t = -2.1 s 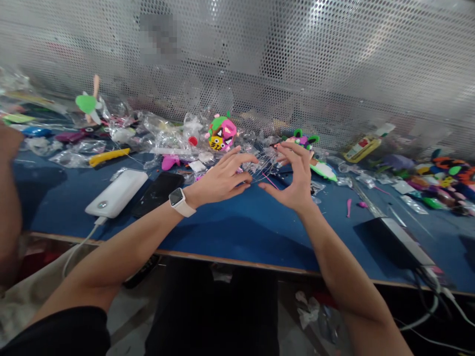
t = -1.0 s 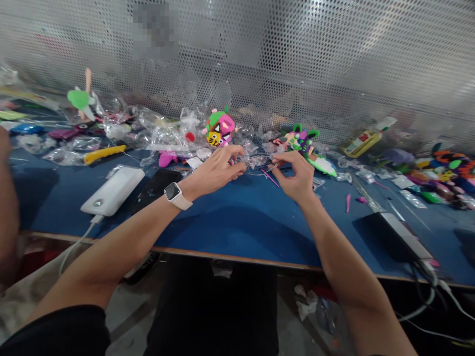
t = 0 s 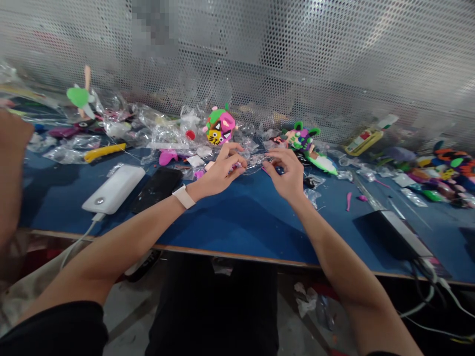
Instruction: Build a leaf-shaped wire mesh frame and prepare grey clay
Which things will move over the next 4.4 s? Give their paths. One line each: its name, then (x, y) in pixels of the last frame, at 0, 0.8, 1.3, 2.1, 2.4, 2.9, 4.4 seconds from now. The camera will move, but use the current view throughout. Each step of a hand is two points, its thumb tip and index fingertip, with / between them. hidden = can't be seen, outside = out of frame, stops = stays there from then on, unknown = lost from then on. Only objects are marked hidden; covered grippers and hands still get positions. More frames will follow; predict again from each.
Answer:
leaf-shaped wire mesh frame: (255, 163) (254, 169) (253, 162) (251, 163) (251, 163) (251, 160) (252, 149)
left hand: (243, 167)/(244, 168) (251, 173)/(249, 173) (252, 175)/(250, 175) (251, 168)/(248, 171) stops
right hand: (265, 161)/(267, 156) (253, 175)/(248, 175) (256, 173)/(254, 177) (252, 167)/(255, 172) (251, 167)/(254, 172) (251, 168)/(255, 170) (253, 170)/(250, 167)

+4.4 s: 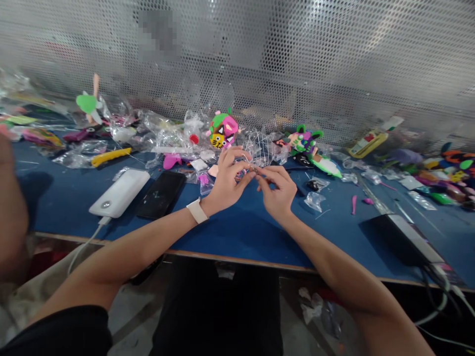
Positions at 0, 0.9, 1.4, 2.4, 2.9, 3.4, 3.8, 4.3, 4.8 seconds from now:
leaf-shaped wire mesh frame: (256, 153) (259, 148) (254, 153) (257, 159) (258, 165) (262, 194) (258, 195) (254, 188) (257, 186)
left hand: (254, 171)/(253, 172) (255, 171)/(250, 172) (255, 173)/(252, 171) (254, 167)/(253, 167) (259, 177)/(256, 179) (258, 201)/(253, 203) (255, 195)/(250, 197) (254, 186)/(252, 185) (253, 176)/(254, 178)
right hand: (257, 174)/(254, 171) (260, 172)/(254, 170) (258, 172)/(254, 171) (256, 168)/(254, 170) (262, 179)/(248, 173) (261, 195)/(262, 189) (251, 197)/(260, 190) (259, 177)/(259, 185) (264, 167)/(262, 178)

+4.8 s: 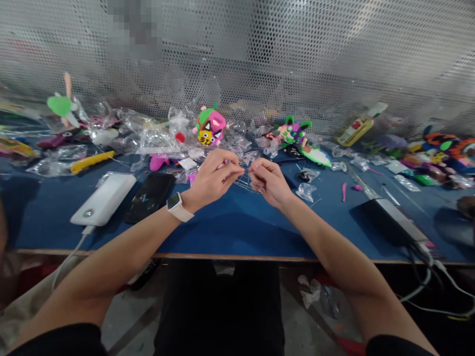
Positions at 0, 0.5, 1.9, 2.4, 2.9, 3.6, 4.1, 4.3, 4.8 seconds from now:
leaf-shaped wire mesh frame: (246, 182) (253, 181) (249, 200) (249, 200) (248, 188) (244, 187) (245, 186) (243, 187) (248, 181)
left hand: (241, 172)/(242, 174) (250, 181)/(248, 181) (252, 180)/(246, 193) (249, 181)/(244, 190) (251, 178)/(245, 184) (245, 173)/(247, 179) (243, 176)/(242, 181) (240, 175)/(239, 181) (236, 174)/(240, 178)
right hand: (251, 163)/(251, 173) (253, 174)/(257, 181) (250, 174)/(252, 177) (249, 175)/(251, 175) (251, 167)/(253, 169) (249, 164)/(253, 169) stops

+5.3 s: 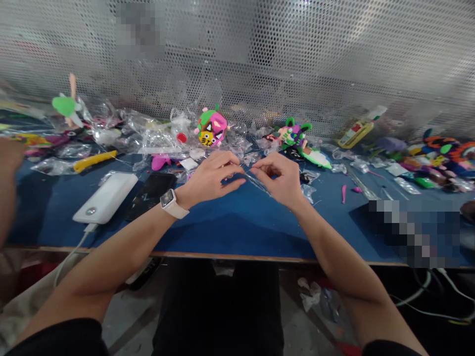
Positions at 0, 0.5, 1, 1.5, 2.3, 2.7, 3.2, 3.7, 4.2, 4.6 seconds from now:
leaf-shaped wire mesh frame: (252, 181) (244, 207) stops
multicolored clay lump: (229, 169) (229, 169) (229, 169) (229, 169) (229, 169) (229, 169) (225, 165) (238, 154) (251, 146) (240, 165)
left hand: (242, 177)/(243, 175) (233, 214)/(228, 217) (239, 210)/(232, 215) (240, 205)/(228, 211) (237, 200)/(235, 202) (238, 201)/(235, 202) (230, 189)/(228, 193) (243, 158)/(238, 142) (254, 139)/(246, 150) unknown
right hand: (250, 169)/(252, 171) (256, 218)/(254, 218) (265, 212)/(259, 213) (264, 211)/(259, 215) (263, 212)/(260, 214) (261, 198)/(267, 206) (224, 178)/(221, 162) (240, 165)/(235, 145) (249, 152)/(243, 142) (242, 161)/(231, 153)

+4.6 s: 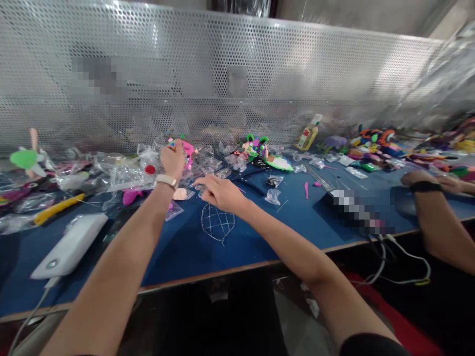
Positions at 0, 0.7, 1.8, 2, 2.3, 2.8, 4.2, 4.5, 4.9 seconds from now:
small greyish marbled clay piece: hidden (237, 165) (227, 172) (227, 174) (222, 176) (214, 172) (202, 162) (197, 161) (197, 167)
right hand: (208, 182)/(198, 177) (227, 164)/(229, 158) (217, 175)/(223, 156) (219, 179)/(222, 163) (212, 187)/(213, 167) (204, 175)/(201, 169) (196, 170)/(190, 161) (197, 174)/(188, 159) (195, 177)/(189, 170)

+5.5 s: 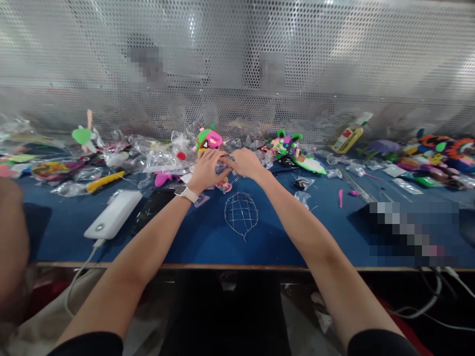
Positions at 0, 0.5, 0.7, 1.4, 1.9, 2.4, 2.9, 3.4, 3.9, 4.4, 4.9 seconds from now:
small greyish marbled clay piece: (228, 159) (227, 151) (231, 151) (233, 149) (222, 149) (226, 150) (238, 157) (236, 156) (231, 153) (235, 156) (244, 130)
left hand: (230, 167)/(227, 156) (227, 154)/(223, 163) (229, 153)/(222, 166) (238, 157)/(235, 164) (219, 142)/(220, 146) (231, 149)/(228, 150) (232, 159)/(231, 164) (229, 156)/(229, 160) (237, 165)/(237, 158) (231, 158)/(232, 162) (240, 127)/(247, 116)
right hand: (217, 158)/(229, 166) (222, 141)/(237, 162) (227, 138)/(243, 155) (234, 132)/(241, 144) (223, 156)/(223, 145) (231, 158)/(225, 148) (239, 156)/(241, 159) (238, 159)/(240, 157) (235, 162)/(227, 151) (234, 163)/(231, 163) (225, 128)/(227, 115)

